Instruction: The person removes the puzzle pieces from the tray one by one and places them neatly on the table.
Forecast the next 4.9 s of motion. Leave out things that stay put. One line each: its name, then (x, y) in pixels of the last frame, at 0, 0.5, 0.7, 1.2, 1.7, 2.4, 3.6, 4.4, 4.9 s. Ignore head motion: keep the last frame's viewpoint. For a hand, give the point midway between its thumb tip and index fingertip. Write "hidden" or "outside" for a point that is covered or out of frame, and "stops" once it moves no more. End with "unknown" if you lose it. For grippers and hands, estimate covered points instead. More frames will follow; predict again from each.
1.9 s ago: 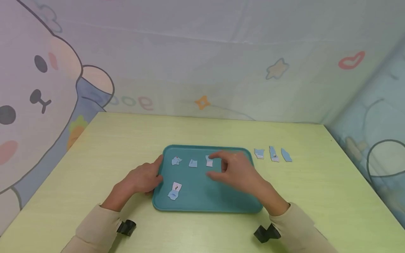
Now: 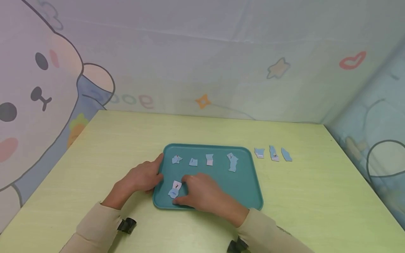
blue and white puzzle piece with a red mark: (175, 189) (175, 189) (175, 189) (186, 181) (208, 170) (239, 159) (272, 153) (285, 152) (293, 152)
right hand: (179, 190) (179, 190) (179, 189) (188, 178) (208, 169) (238, 159) (267, 152) (280, 151) (287, 151)

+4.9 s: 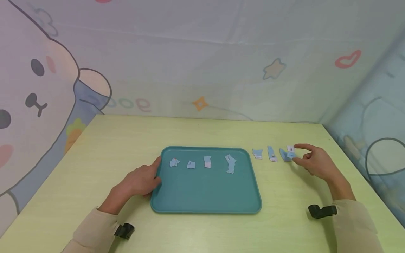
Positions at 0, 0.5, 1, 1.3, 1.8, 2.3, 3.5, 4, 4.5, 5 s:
blue and white puzzle piece with a red mark: (291, 153) (298, 153) stops
right hand: (286, 151) (292, 152) (293, 152) (293, 152) (289, 144) (274, 144) (240, 155) (230, 163) stops

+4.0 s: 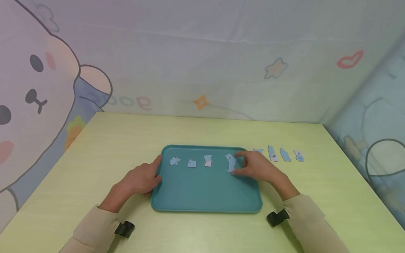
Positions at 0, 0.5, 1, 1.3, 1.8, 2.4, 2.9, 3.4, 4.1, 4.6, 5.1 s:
long light blue puzzle piece: (231, 163) (231, 163) (231, 163) (232, 165) (234, 161) (238, 158) (247, 159) (255, 160) (266, 166) (265, 172) (264, 173)
right hand: (230, 162) (230, 162) (230, 163) (230, 164) (233, 161) (237, 159) (245, 161) (252, 162) (263, 166) (262, 171) (261, 172)

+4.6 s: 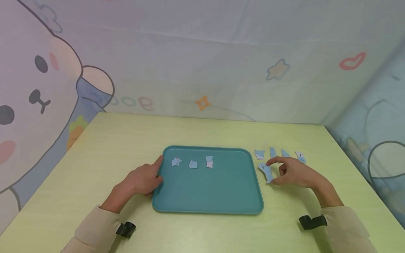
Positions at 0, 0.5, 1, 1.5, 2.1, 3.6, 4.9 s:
right hand: (264, 172) (263, 173) (262, 173) (264, 164) (259, 157) (226, 155) (209, 159)

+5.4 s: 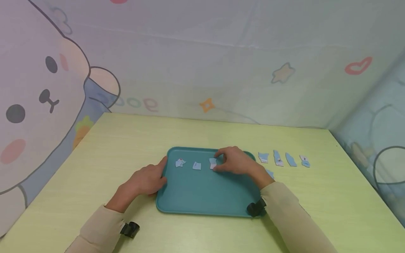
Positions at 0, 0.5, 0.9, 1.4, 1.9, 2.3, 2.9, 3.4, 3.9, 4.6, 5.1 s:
small blue puzzle piece with a white end: (213, 164) (213, 164) (218, 162) (227, 168) (235, 170) (244, 173) (256, 174) (264, 175) (275, 175) (284, 176) (284, 178)
right hand: (212, 161) (213, 162) (217, 161) (225, 166) (234, 169) (242, 172) (253, 173) (261, 173) (270, 173) (277, 175) (279, 176)

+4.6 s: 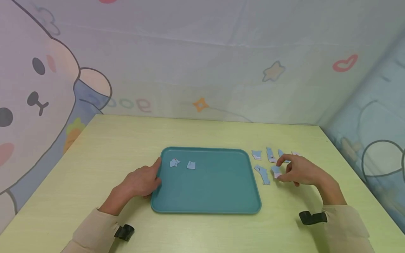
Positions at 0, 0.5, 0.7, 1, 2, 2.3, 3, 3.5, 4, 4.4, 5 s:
right hand: (270, 171) (272, 173) (272, 173) (271, 173) (258, 157) (249, 155) (234, 155) (222, 154) (211, 156) (203, 159) (195, 162)

